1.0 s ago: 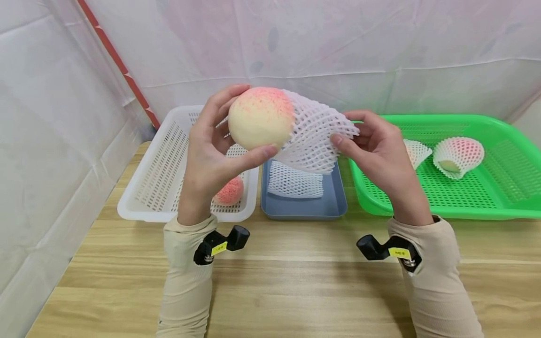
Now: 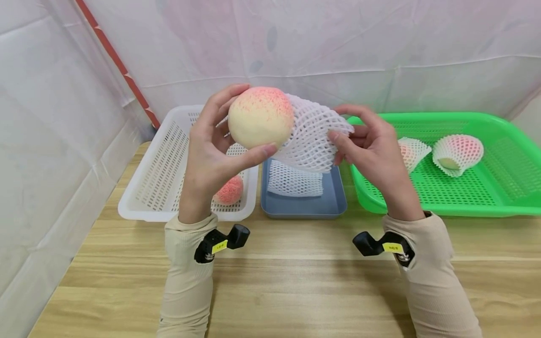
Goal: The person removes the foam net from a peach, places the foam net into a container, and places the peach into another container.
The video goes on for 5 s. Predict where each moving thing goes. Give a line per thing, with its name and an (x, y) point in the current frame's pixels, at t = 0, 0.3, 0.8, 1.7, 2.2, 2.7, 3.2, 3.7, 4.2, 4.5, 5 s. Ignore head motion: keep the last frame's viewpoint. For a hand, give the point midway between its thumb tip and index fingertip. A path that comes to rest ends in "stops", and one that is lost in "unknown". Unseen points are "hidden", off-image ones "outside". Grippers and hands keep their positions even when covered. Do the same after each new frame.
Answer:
white foam net: (311, 133) (311, 133) (314, 131) (310, 135) (302, 141) (306, 137) (309, 147) (316, 156) stops
right hand: (342, 122) (341, 121) (346, 112) (326, 136) (314, 147) (312, 152) (314, 162) (319, 179) (318, 169) (318, 165) (320, 161)

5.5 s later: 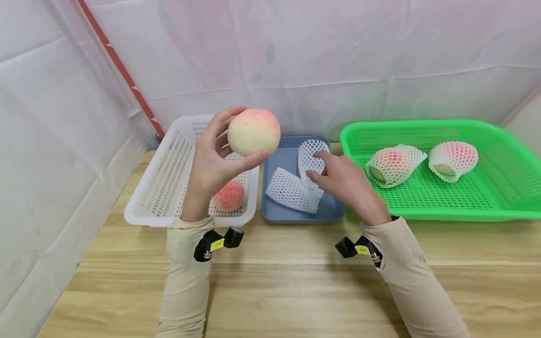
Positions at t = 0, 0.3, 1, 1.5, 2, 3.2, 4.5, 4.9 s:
yellow-pink peach: (254, 133) (243, 138) (215, 153) (200, 157) (188, 163) (179, 181) (182, 197) (182, 197)
left hand: (261, 130) (253, 135) (227, 150) (212, 155) (200, 158) (191, 181) (194, 193) (194, 191)
right hand: (319, 165) (315, 167) (310, 171) (308, 174) stops

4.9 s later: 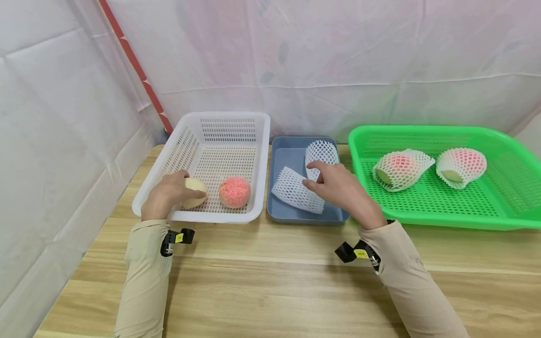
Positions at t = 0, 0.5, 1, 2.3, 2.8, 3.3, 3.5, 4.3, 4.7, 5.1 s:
peach wrapped in foam net: (402, 169) (402, 169) (402, 169) (402, 169) (402, 169) (402, 169) (402, 169) (404, 169) (403, 168) (396, 156)
left hand: (201, 187) (201, 181) (229, 165) (376, 192) stops
right hand: (314, 176) (332, 163) (374, 142) (410, 158) (417, 165) (412, 169) (411, 169) (402, 170) (395, 173) (390, 157)

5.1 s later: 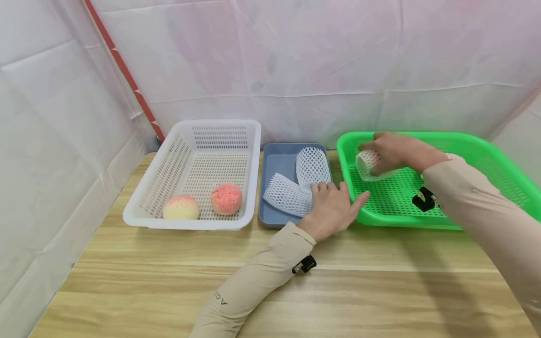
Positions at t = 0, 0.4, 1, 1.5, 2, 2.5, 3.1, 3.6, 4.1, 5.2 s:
peach wrapped in foam net: (378, 161) (371, 141) (350, 155) (339, 161) (327, 182) (304, 228) (298, 255) (298, 249) stops
left hand: (366, 197) (363, 185) (340, 171) (324, 167) (311, 190) (293, 223) (288, 242) (279, 246) (282, 228) (288, 194)
right hand: (377, 162) (374, 145) (353, 159) (338, 167) (326, 190) (306, 232) (300, 254) (305, 258) (324, 229) (339, 195)

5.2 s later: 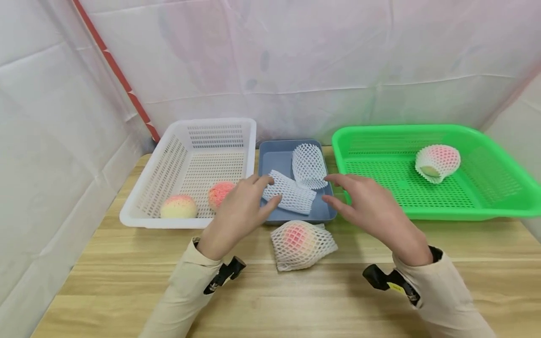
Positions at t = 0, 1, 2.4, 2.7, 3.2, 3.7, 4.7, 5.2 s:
peach wrapped in foam net: (299, 244) (299, 244) (298, 247) (295, 247) (293, 248) (301, 223) (294, 168) (286, 168)
left hand: (284, 190) (285, 199) (291, 203) (290, 203) (290, 202) (281, 188) (281, 172) (284, 176)
right hand: (334, 190) (332, 195) (308, 247) (309, 250) (307, 248) (316, 223) (302, 169) (294, 168)

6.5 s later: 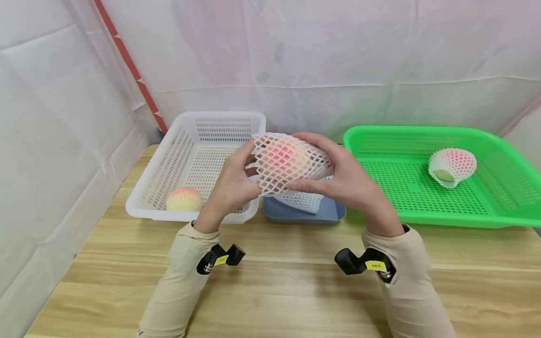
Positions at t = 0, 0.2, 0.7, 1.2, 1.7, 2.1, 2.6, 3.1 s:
left hand: (283, 162) (278, 159) (278, 158) (275, 159) (273, 160) (271, 159) stops
right hand: (302, 160) (311, 153) (314, 150) (316, 151) (319, 152) (321, 150) (324, 149) (327, 148)

